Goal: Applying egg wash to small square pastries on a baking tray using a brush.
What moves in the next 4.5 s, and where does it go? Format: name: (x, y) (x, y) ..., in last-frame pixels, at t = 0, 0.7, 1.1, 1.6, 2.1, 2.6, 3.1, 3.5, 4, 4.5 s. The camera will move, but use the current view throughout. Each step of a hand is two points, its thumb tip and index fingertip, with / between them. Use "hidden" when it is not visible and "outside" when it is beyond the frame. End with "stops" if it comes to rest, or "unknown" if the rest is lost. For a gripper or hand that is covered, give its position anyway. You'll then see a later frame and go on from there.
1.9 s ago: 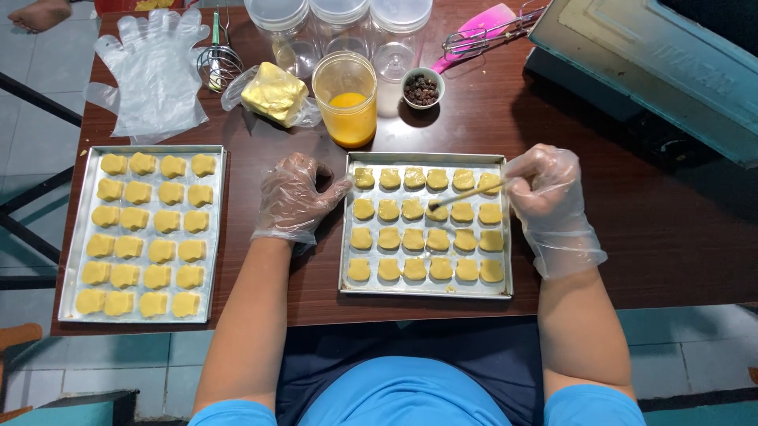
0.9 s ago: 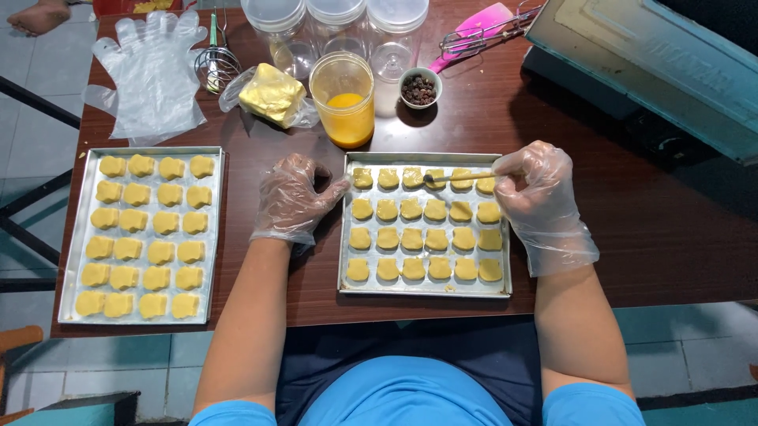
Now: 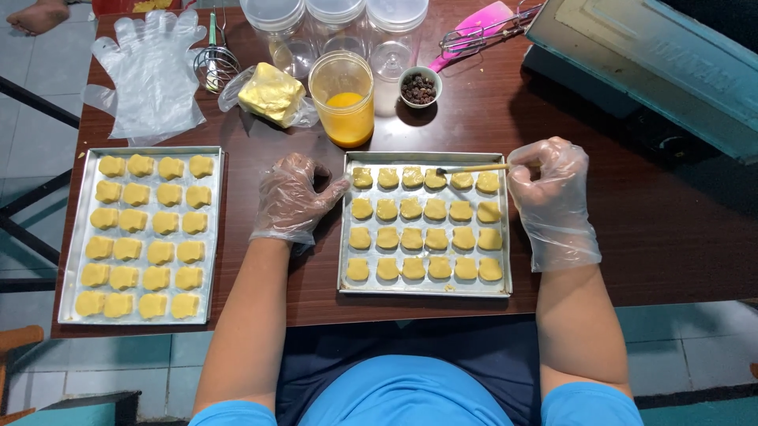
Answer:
wooden-handled pastry brush: (487, 168) (504, 173) (512, 189) (545, 190) (520, 202) (521, 206) (512, 208) (522, 202) (521, 205) (518, 211)
right hand: (519, 169)/(509, 168) (545, 167)/(540, 166) (540, 191)/(551, 188) (575, 212)/(576, 196) (550, 188)/(556, 194) (550, 191)/(552, 195) (537, 196)/(540, 198) (548, 195)/(553, 196) (544, 198)/(546, 199) (541, 200)/(544, 201)

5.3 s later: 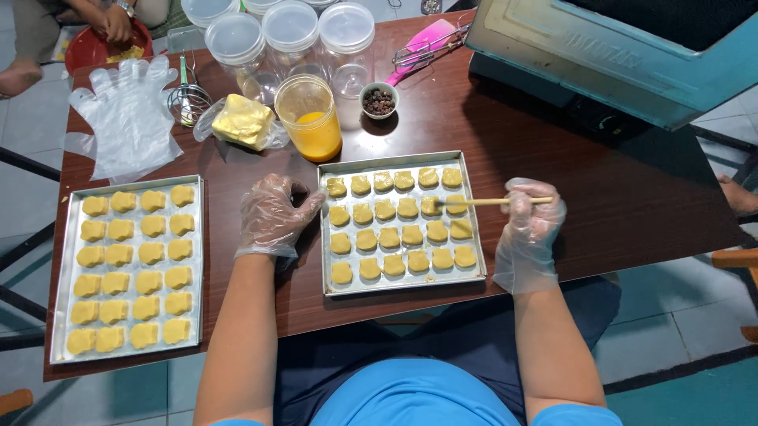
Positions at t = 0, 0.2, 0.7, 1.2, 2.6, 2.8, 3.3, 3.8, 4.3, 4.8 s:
left hand: (323, 196)/(303, 192) (323, 197)/(303, 191) (323, 196)/(303, 192) (322, 195)/(303, 193) (323, 196)/(303, 193) (323, 195)/(304, 192) (324, 194)/(302, 192) (324, 193)/(302, 191) (312, 201)/(296, 199) (325, 245)/(293, 219)
right hand: (516, 191)/(515, 189) (520, 189)/(518, 184) (504, 191)/(502, 187) (513, 189)/(514, 185) (502, 189)/(501, 187) (507, 189)/(508, 188) (516, 189)/(517, 185) (500, 190)/(501, 187) (503, 191)/(504, 188) (510, 190)/(512, 185)

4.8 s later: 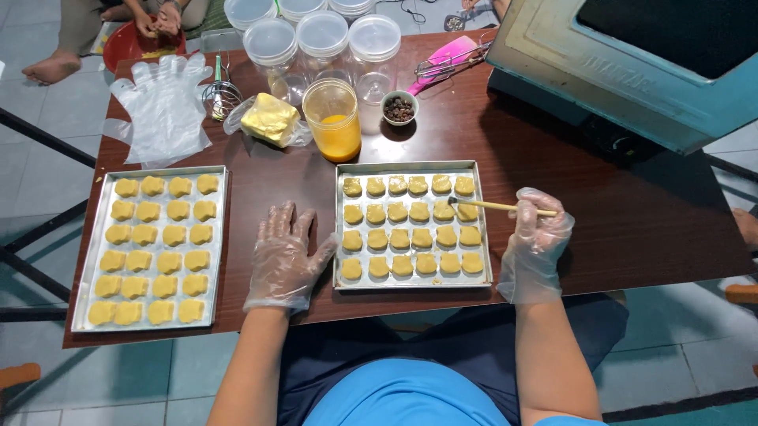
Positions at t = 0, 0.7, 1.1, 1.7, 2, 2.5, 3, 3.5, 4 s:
wooden-handled pastry brush: (502, 207) (496, 208) (486, 207) (491, 212) (499, 208) (499, 205) (504, 205) (495, 206) (502, 199)
right hand: (521, 199)/(523, 194) (511, 201)/(514, 198) (504, 199)/(507, 197) (512, 203)/(514, 198) (524, 199)/(523, 196) (520, 197)/(521, 193) (528, 197)/(528, 192) (518, 195)/(519, 188) (529, 191)/(530, 186)

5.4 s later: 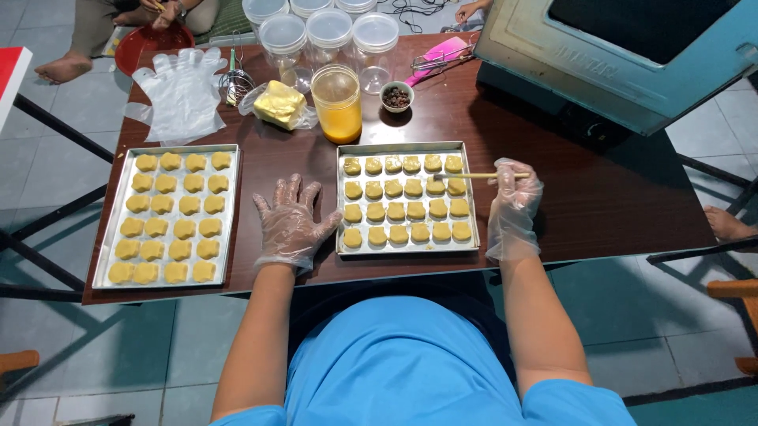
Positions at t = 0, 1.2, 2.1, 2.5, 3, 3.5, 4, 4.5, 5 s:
left hand: (343, 212)/(316, 187) (341, 210)/(314, 185) (341, 211)/(314, 184) (341, 210)/(314, 185) (343, 210)/(314, 186) (343, 210)/(315, 185) (340, 211)/(315, 186) (329, 218)/(311, 193) (329, 232)/(305, 204)

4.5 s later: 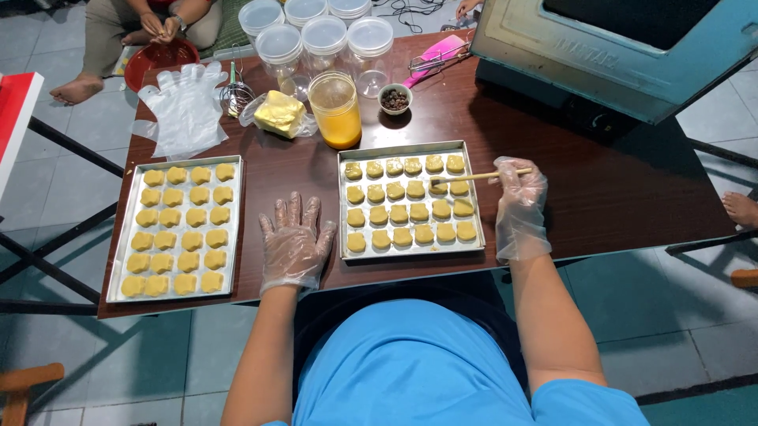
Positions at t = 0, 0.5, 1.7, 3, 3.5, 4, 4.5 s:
wooden-handled pastry brush: (481, 176) (488, 174) (485, 177) (507, 180) (504, 187) (512, 192) (513, 188)
left hand: (333, 225)/(314, 200) (333, 239)/(309, 212) (341, 222)/(305, 186) (346, 217)/(312, 187) stops
right hand: (501, 164)/(504, 162) (508, 162)/(514, 159) (506, 162)/(511, 161) (532, 168)/(530, 162) (527, 176)/(523, 170) (537, 176)/(532, 168) (535, 173)/(532, 169)

